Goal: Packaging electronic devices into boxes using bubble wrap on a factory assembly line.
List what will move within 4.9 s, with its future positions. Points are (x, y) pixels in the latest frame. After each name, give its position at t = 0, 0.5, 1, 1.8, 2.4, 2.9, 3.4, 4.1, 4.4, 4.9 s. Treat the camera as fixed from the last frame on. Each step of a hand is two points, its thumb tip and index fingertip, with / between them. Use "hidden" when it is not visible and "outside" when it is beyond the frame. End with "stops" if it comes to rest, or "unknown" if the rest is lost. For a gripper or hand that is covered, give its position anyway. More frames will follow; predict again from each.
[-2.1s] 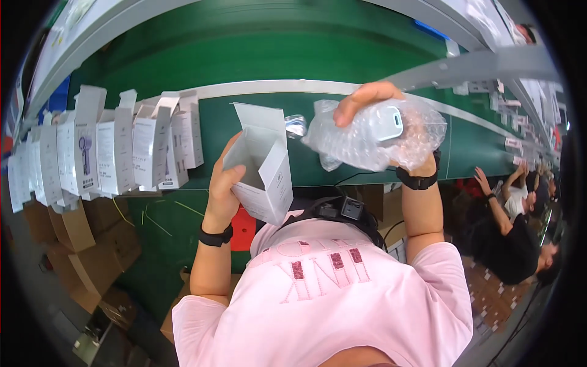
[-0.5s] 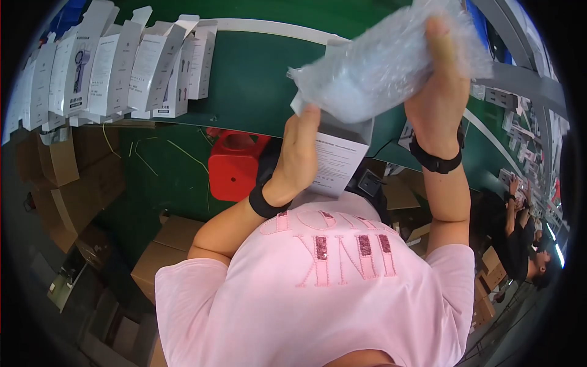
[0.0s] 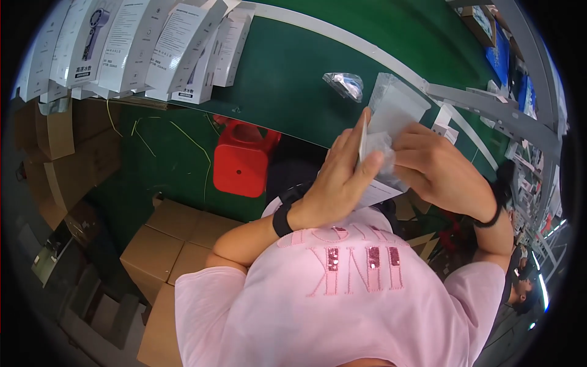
white product box: (383, 156) (281, 123) (377, 173) (380, 180) (389, 194) (403, 198) (430, 204) (476, 187) stops
bubble-wrapped handheld fan: (380, 154) (275, 89) hidden hidden hidden hidden hidden hidden hidden hidden
small clear accessory bag: (345, 85) (362, 72) hidden hidden hidden hidden hidden hidden hidden hidden
white product box: hidden hidden hidden hidden hidden hidden hidden (419, 27) (319, 83) (338, 92)
bubble-wrapped handheld fan: hidden hidden hidden hidden hidden hidden (517, 138) (517, 138) (511, 143) (501, 151)
left hand: (376, 156)/(363, 112) (236, 92)/(270, 86) (376, 115)/(391, 130) (385, 179)/(399, 137) (403, 195)/(414, 147) (423, 194)/(435, 167) (445, 201)/(454, 182) (425, 36)/(411, 16) (340, 84)/(310, 61) (357, 93)/(318, 48)
right hand: (405, 179)/(402, 170) (362, 59)/(360, 52) (417, 160)/(400, 157) (430, 194)/(431, 133) (429, 195)/(426, 174) (425, 206)/(438, 187) (443, 207)/(457, 181) (474, 158)/(483, 159) (455, 67)/(468, 73) (482, 142)/(477, 140)

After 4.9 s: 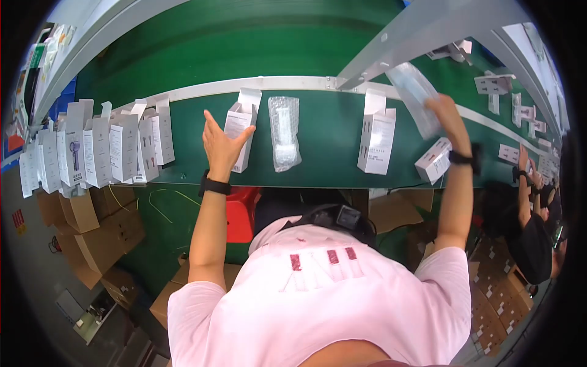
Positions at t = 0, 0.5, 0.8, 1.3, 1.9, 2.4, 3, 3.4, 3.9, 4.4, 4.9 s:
bubble-wrapped handheld fan: (415, 97) (371, 159) (284, 165) (244, 172) (213, 140) outside hidden hidden hidden hidden hidden
white product box: hidden hidden hidden hidden (363, 23) (363, 23) (363, 23) (363, 23) (315, 18) (330, 147) (332, 132)
white product box: hidden hidden hidden hidden hidden hidden hidden (477, 68) (419, 43) (389, 148) (392, 128)
white product box: hidden hidden hidden hidden hidden hidden hidden hidden hidden (460, 69) (467, 101)
left hand: (251, 130)/(203, 111) (328, 191)/(329, 127) (290, 219)/(306, 157) (224, 183)/(277, 197) (220, 160)/(271, 145) (184, 166)/(206, 152) (194, 166)/(207, 152) (320, 39)/(277, 14) (288, 8)/(280, 2) (327, 141)/(319, 132) (385, 185)/(403, 172)
right hand: (427, 104)/(425, 105) (434, 202)/(452, 114) (337, 186)/(325, 169) (241, 211)/(240, 174) (260, 142)/(277, 79) outside (223, 1)/outside (409, 119)/(412, 97) (445, 45)/(444, 43) (393, 128)/(406, 108) (474, 94)/(476, 95)

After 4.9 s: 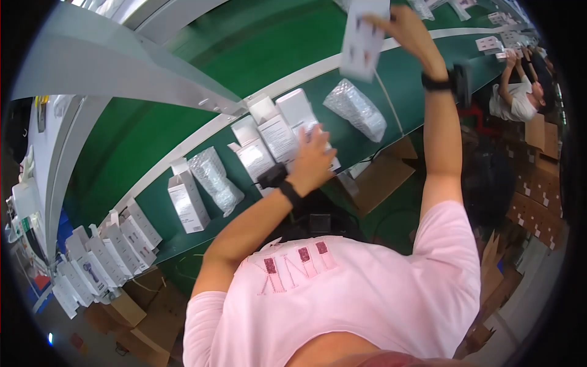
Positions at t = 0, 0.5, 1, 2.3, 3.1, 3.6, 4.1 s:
white product box: (277, 136) (269, 148) (159, 200) (159, 200) (159, 200) (159, 200) (193, 209)
bubble-wrapped handheld fan: (356, 110) (360, 105) (286, 174) (166, 243) (198, 228) (291, 198) (285, 204)
white product box: (254, 158) (239, 165) hidden hidden hidden (231, 179) (231, 179)
white product box: (303, 121) (299, 135) hidden (249, 173) stops
white product box: (363, 39) (316, 129) stops
left hand: (335, 175)/(345, 153) (318, 178)/(318, 155) (312, 207)/(297, 160) (189, 258)/(159, 226) (213, 259)/(202, 231) (229, 176)/(209, 167) (247, 198)/(208, 172)
right hand: (369, 24)/(376, 23) (366, 124)/(381, 96) (319, 237)/(336, 171) (178, 269)/(164, 274) (186, 295)/(182, 210) (297, 146)/(290, 141) (270, 186)/(257, 153)

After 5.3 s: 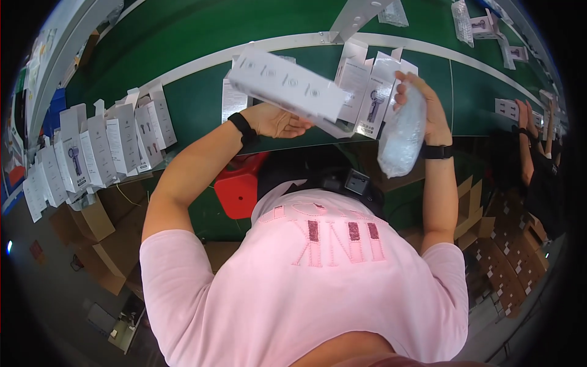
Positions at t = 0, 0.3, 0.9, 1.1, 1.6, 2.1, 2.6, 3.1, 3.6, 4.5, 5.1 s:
white product box: (289, 87) (289, 42) (290, 12) (291, 100) (233, 156) (189, 137) (201, 133) (206, 180) (240, 219) (240, 185) (261, 183)
bubble-wrapped handheld fan: (403, 130) (364, 147) (396, 122) (417, 52) (266, 103) (191, 114) (235, 110) (244, 132) (248, 136) (256, 143) hidden
small clear accessory bag: hidden (319, 97) (318, 97) (320, 97) (322, 99) (323, 99) (355, 27) (268, 128) hidden hidden hidden
left hand: (299, 99)/(314, 118) (313, 99)/(310, 100) (287, 44)/outside (297, 132)/(264, 63) (299, 169)/(250, 111) (196, 143)/(205, 116) (239, 153)/(218, 103) (243, 183)/(238, 120) (263, 197)/(264, 139) (265, 192)/(237, 113) (275, 177)/(267, 123)
right hand: (408, 78)/(391, 73) (341, 99)/(333, 91) (451, 102)/(451, 99) unknown

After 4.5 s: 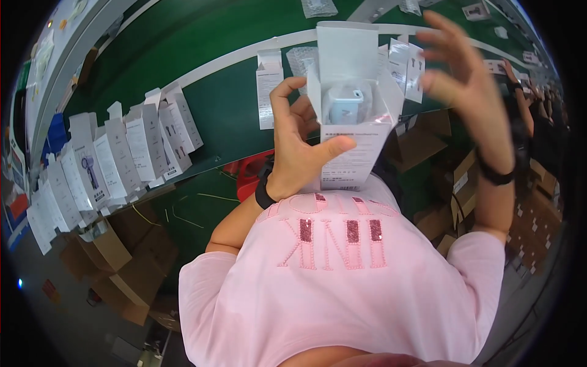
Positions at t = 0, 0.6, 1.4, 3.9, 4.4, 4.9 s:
white product box: (353, 133) (359, 138) (444, 81) (470, 57) stops
bubble-wrapped handheld fan: (318, 7) (318, 7) (318, 7) outside hidden hidden
left hand: (364, 146)/(315, 80) (361, 136)/(338, 92) outside outside outside (330, 38)/(325, 24)
right hand: (429, 79)/(419, 31) (386, 119)/(367, 97) (471, 81)/(471, 72) (424, 96)/(427, 82) (421, 77)/(421, 59) (370, 23)/outside

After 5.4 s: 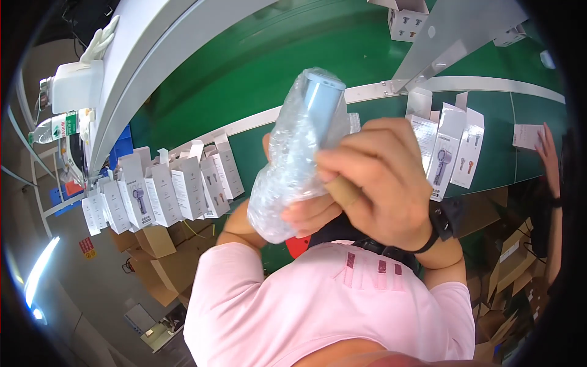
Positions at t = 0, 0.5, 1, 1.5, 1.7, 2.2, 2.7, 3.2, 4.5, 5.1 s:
bubble-wrapped handheld fan: (295, 154) (317, 157) (439, 196) (446, 220) (453, 227) (452, 234) (465, 250) (497, 205) (219, 356) (249, 248)
white product box: (406, 20) (406, 20) (406, 20) (365, 11) (364, 31) (362, 76) (352, 150) (330, 199) (345, 262) (291, 229)
left hand: (286, 224)/(349, 158) (283, 221)/(371, 191) (374, 58)/(346, 43) (372, 23)/(363, 8) (364, 17)/outside (408, 23)/(376, 4) (367, 147)/(356, 141) (319, 180)/(343, 182) (315, 296)/(340, 208) (276, 258)/(270, 207)
right hand: (326, 171)/(330, 154) (368, 168)/(382, 141) (465, 165)/(465, 150) (449, 186)/(447, 184) (454, 191)/(454, 187) (454, 203)/(453, 199) (461, 199)/(457, 195) (539, 149)/(527, 141) (266, 339)/(206, 298) (284, 165)/(270, 153)

